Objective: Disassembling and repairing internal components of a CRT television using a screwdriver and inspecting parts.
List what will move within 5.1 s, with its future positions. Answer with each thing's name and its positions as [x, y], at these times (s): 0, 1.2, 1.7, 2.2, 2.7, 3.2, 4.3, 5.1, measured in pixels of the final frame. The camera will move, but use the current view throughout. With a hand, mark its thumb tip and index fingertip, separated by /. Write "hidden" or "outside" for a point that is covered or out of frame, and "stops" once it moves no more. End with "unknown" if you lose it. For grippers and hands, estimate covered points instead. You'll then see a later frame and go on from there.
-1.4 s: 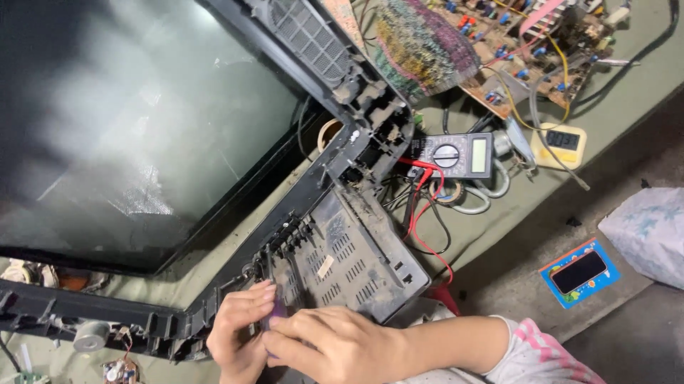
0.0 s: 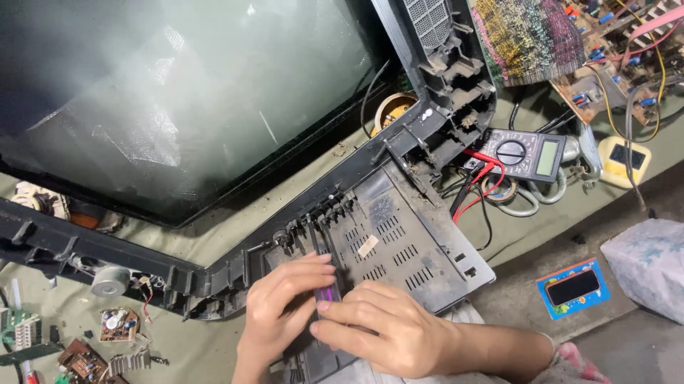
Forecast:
purple-handled screwdriver: [325, 279] [316, 281] [320, 277] [321, 282] [314, 285] [313, 284] [316, 289] [311, 293]
left hand: [325, 290]/[329, 279] [315, 278]/[328, 273] [324, 289]/[316, 278] [317, 284]/[335, 273] [318, 300]/[333, 277] [302, 304]/[323, 284] [314, 302]/[320, 284] [311, 308]/[325, 289]
right hand: [329, 337]/[316, 328] [310, 342]/[321, 310] [306, 352]/[312, 319] [309, 343]/[307, 333] [320, 338]/[318, 315] [325, 346]/[319, 323] [330, 343]/[346, 324] [325, 348]/[328, 331]

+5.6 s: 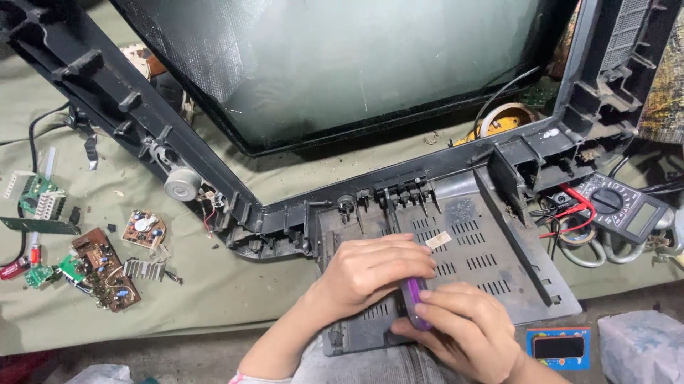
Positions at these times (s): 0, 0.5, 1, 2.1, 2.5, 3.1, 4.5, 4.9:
left hand: [415, 280]/[430, 269] [399, 271]/[420, 262] [397, 290]/[435, 275] [398, 269]/[420, 262] [408, 282]/[437, 273] [408, 274]/[411, 264] [396, 285]/[405, 269] [396, 279]/[408, 266]
right hand: [396, 327]/[420, 309] [407, 318]/[394, 308] [413, 317]/[401, 310] [403, 316]/[395, 300] [406, 322]/[410, 308] [397, 320]/[406, 309] [388, 329]/[404, 311] [413, 330]/[379, 312]

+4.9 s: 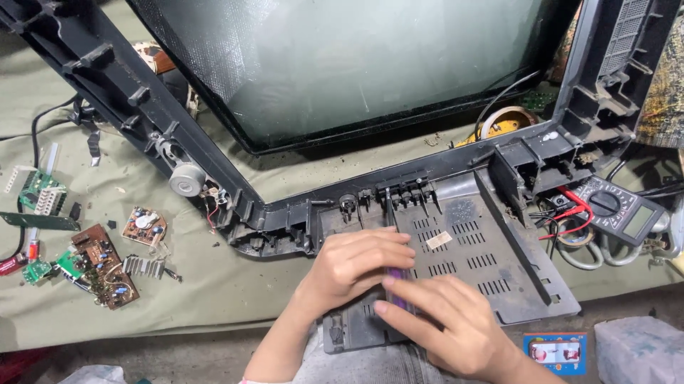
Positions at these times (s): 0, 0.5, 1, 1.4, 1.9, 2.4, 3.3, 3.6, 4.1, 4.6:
purple-handled screwdriver: [397, 265] [395, 267] [403, 266] [398, 265] [403, 265] [402, 264] [404, 262] [401, 261] [399, 257] [418, 256]
left hand: [399, 274]/[410, 262] [398, 293]/[430, 274] [412, 278]/[420, 268] [401, 268]/[413, 265] [408, 268]/[427, 259] [403, 270]/[405, 256] [397, 252]/[413, 250] [397, 249]/[413, 248] [396, 240]/[408, 235] [384, 216]/[389, 194]
right hand: [415, 324]/[382, 306] [403, 317]/[396, 305] [392, 317]/[406, 294] [410, 322]/[385, 304] [418, 311]/[404, 295] [393, 316]/[405, 286] [397, 313]/[412, 283] [425, 306]/[395, 286] [416, 306]/[397, 283] [422, 305]/[420, 287]

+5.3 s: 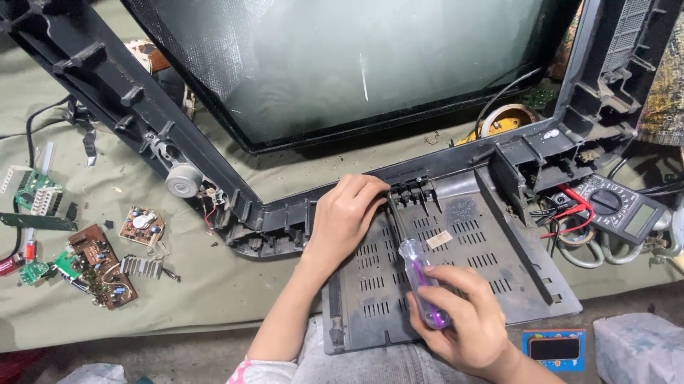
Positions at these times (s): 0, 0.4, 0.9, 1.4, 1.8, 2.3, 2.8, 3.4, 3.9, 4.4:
left hand: [383, 196]/[383, 188] [383, 191]/[384, 187] [382, 190]/[382, 189] [388, 190]/[390, 187] [388, 191]/[392, 189] [391, 191]/[393, 189] [394, 192]/[394, 189] [398, 196]/[402, 193] stops
right hand: [409, 301]/[423, 286] [419, 304]/[411, 290] [408, 301]/[430, 277] [418, 308]/[400, 281] [394, 322]/[411, 301] [380, 337]/[393, 311] [396, 331]/[410, 311] [408, 314]/[416, 306] [447, 319]/[408, 312] [437, 325]/[429, 311]

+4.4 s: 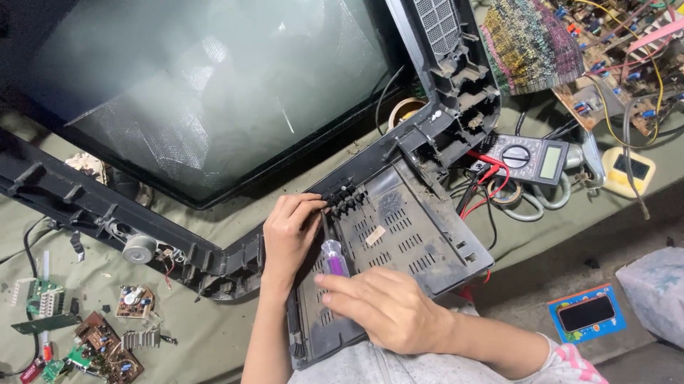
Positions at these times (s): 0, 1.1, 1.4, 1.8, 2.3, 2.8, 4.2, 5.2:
purple-handled screwdriver: [332, 254] [337, 253] [333, 252] [332, 247] [339, 252] [334, 249] [365, 256] [347, 264]
left hand: [324, 209]/[322, 203] [321, 208]/[320, 203] [320, 207]/[320, 202] [319, 207]/[318, 203] [319, 209]/[317, 204] [319, 208]/[318, 203] [144, 263]/[136, 256] [197, 294]/[193, 289]
right hand: [337, 307]/[328, 296] [330, 300]/[329, 286] [340, 303]/[332, 289] [326, 300]/[327, 279] [339, 306]/[336, 292] [357, 313]/[330, 293] [399, 302]/[388, 284] [382, 268]/[383, 259]

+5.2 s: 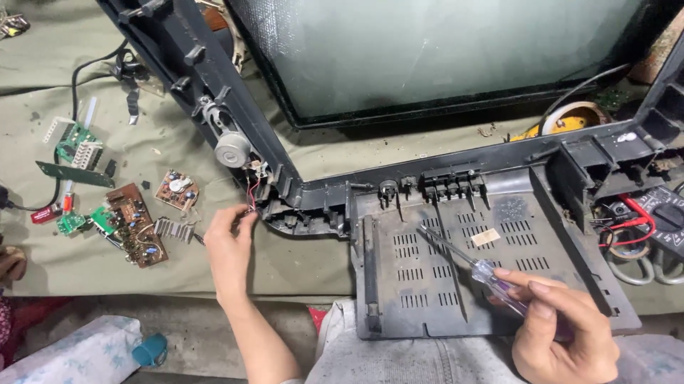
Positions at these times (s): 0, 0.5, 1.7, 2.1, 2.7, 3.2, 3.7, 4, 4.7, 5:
purple-handled screwdriver: [484, 272] [495, 234] [522, 234] [514, 237] [510, 247] [517, 242] [521, 242] [520, 243] [512, 241] [500, 241]
left hand: [253, 214]/[249, 208] [196, 215]/[193, 212] [451, 161]/[422, 170] [448, 159]/[450, 164] [458, 181]/[454, 161] [457, 183]/[442, 158] [459, 183]/[440, 163] [459, 184]/[443, 165] [459, 183]/[437, 167] [476, 201]/[506, 166]
right hand: [540, 300]/[540, 288] [527, 269]/[510, 259] [540, 278]/[521, 265] [534, 276]/[513, 265] [545, 281]/[522, 268] [544, 281]/[523, 266] [545, 282]/[525, 269] [544, 281]/[524, 267] [526, 277]/[514, 259] [510, 286]/[485, 254]

